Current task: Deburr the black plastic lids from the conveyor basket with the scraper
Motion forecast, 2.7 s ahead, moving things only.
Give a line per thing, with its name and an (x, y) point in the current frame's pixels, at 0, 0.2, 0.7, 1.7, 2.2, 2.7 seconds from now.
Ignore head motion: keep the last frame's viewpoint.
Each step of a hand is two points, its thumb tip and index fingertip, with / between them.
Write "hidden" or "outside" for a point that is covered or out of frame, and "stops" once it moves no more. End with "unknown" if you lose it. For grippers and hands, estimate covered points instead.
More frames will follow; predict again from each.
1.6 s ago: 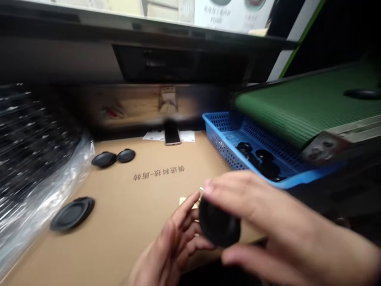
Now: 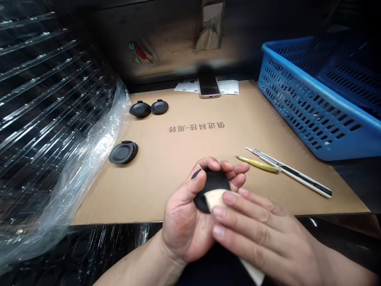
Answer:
black plastic lid: (211, 189) (213, 186) (211, 198) (215, 196) (207, 200) (195, 205)
flat cream-colored scraper pad: (231, 230) (225, 233) (239, 220) (212, 241) (244, 240) (236, 216)
left hand: (209, 167)/(214, 170) (202, 163)/(213, 169) (200, 170)/(227, 156) (169, 163)/(231, 177) (169, 166)/(223, 186) (166, 169)/(209, 185)
right hand: (248, 246)/(211, 230) (247, 241)/(216, 227) (256, 242)/(219, 220) (239, 277)/(196, 246) (228, 241)/(211, 228) (216, 217)/(193, 205)

